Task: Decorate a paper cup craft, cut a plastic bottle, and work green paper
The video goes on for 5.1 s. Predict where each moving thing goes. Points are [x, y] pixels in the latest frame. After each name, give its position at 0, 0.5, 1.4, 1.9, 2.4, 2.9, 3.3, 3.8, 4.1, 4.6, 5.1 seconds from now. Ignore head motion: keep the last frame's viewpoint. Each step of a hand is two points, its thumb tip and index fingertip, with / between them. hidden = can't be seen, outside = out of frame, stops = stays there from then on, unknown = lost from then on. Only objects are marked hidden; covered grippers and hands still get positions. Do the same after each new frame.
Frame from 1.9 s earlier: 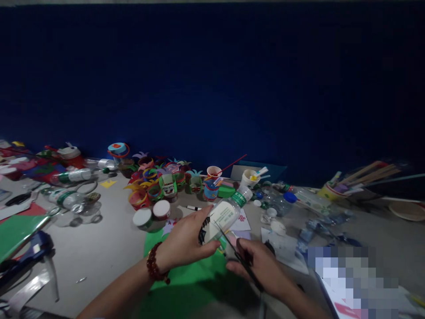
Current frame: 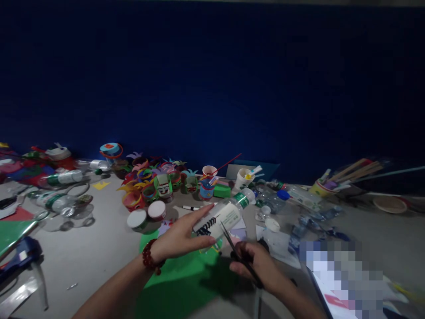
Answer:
clear plastic bottle with white and green label: [226, 217] [230, 224] [230, 223] [230, 224] [235, 228] [231, 226] [232, 224] [228, 223] stops
black-handled scissors: [237, 253] [239, 257] [240, 255] [240, 257] [241, 264] [241, 261] [239, 261] [235, 261] [235, 263] [238, 260] hidden
left hand: [213, 240]/[213, 205] [219, 251]/[218, 212] [217, 251]/[216, 209] [217, 254]/[217, 210] [215, 263]/[219, 215] [215, 260]/[217, 211] [214, 257]/[214, 211] [214, 255]/[211, 216] stops
right hand: [228, 265]/[244, 263] [226, 269]/[238, 265] [229, 264]/[248, 268] [230, 264]/[252, 272] [230, 277]/[252, 278] [230, 269]/[253, 276] [229, 268]/[250, 275] [223, 269]/[243, 271] [222, 275]/[245, 272] [224, 268]/[248, 271] unknown

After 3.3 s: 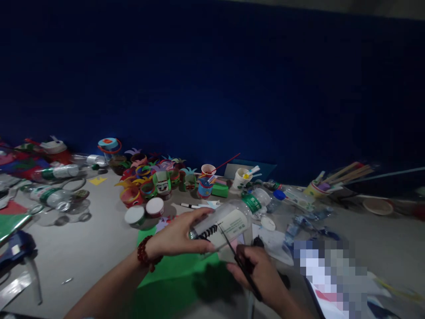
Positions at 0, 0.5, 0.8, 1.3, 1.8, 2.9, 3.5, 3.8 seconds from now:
clear plastic bottle with white and green label: [231, 221] [227, 220] [225, 221] [228, 219] [227, 220] [208, 235] [209, 231] [208, 228]
black-handled scissors: [236, 257] [232, 257] [233, 259] [235, 257] hidden [218, 266] [219, 259] [220, 260]
left hand: [213, 252]/[214, 209] [213, 251]/[210, 213] [211, 252]/[210, 215] [214, 251]/[212, 216] [213, 252]/[212, 215] [193, 251]/[199, 223] [196, 243]/[203, 224] [196, 250]/[198, 219]
right hand: [227, 264]/[247, 271] [221, 265]/[240, 267] [220, 270]/[242, 268] [222, 264]/[245, 267] unknown

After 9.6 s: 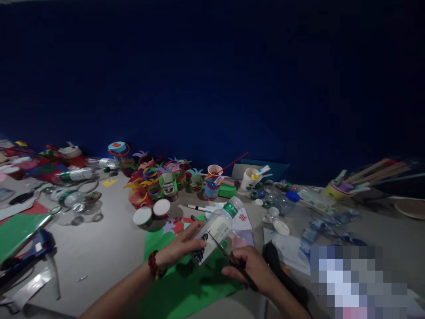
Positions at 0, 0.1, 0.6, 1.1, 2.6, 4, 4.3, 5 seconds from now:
clear plastic bottle with white and green label: [216, 228] [217, 229] [217, 230] [217, 232] [222, 239] [225, 244] [224, 245] [220, 253]
black-handled scissors: [230, 260] [231, 261] [232, 265] [231, 270] [236, 279] [239, 284] [238, 284] [235, 290]
left hand: [205, 244]/[208, 229] [205, 245]/[208, 228] [204, 244]/[208, 228] [204, 250]/[206, 226] [209, 262]/[210, 235] [212, 269]/[214, 239] [212, 270]/[213, 240] [202, 271]/[210, 245]
right hand: [221, 271]/[244, 272] [221, 272]/[244, 272] [220, 269]/[242, 274] [222, 274]/[244, 281] [220, 289]/[246, 291] [230, 303]/[250, 296] [228, 302]/[249, 297] [226, 313]/[244, 301]

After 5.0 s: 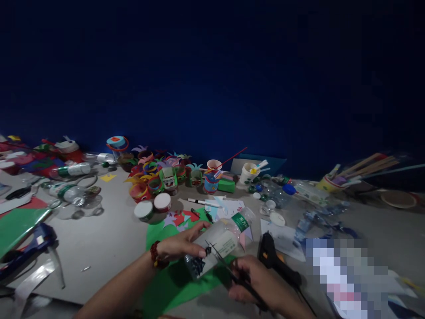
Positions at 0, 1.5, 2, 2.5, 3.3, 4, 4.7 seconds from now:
clear plastic bottle with white and green label: [220, 241] [219, 232] [219, 230] stops
black-handled scissors: [234, 275] [240, 270] [240, 269] [237, 268] [238, 266] [240, 263] [242, 269]
left hand: [204, 257]/[210, 234] [209, 253]/[212, 224] [213, 256]/[213, 222] [214, 256]/[213, 222] [211, 249]/[211, 220] [214, 250]/[213, 221] [211, 255]/[211, 218]
right hand: [226, 294]/[243, 284] [228, 286]/[250, 276] [229, 287]/[250, 274] [225, 284]/[244, 274] [224, 276]/[248, 270] [228, 279]/[251, 269] [231, 277]/[255, 275]

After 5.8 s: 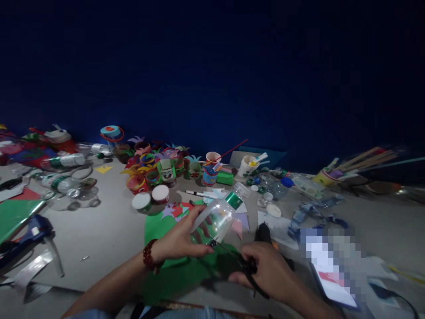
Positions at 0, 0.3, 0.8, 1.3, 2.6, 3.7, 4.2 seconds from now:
clear plastic bottle with white and green label: [218, 218] [219, 220] [221, 224] [221, 221] [220, 219] [223, 225] [220, 222]
left hand: [211, 251]/[210, 212] [212, 256]/[210, 211] [214, 260]/[214, 217] [214, 256]/[213, 216] [217, 253]/[213, 217] [219, 262]/[216, 220] [216, 257]/[212, 218]
right hand: [228, 276]/[252, 271] [226, 279]/[251, 270] [223, 280]/[245, 269] [228, 274]/[252, 272] [228, 271]/[254, 269] [225, 279]/[244, 275] [225, 273]/[247, 271]

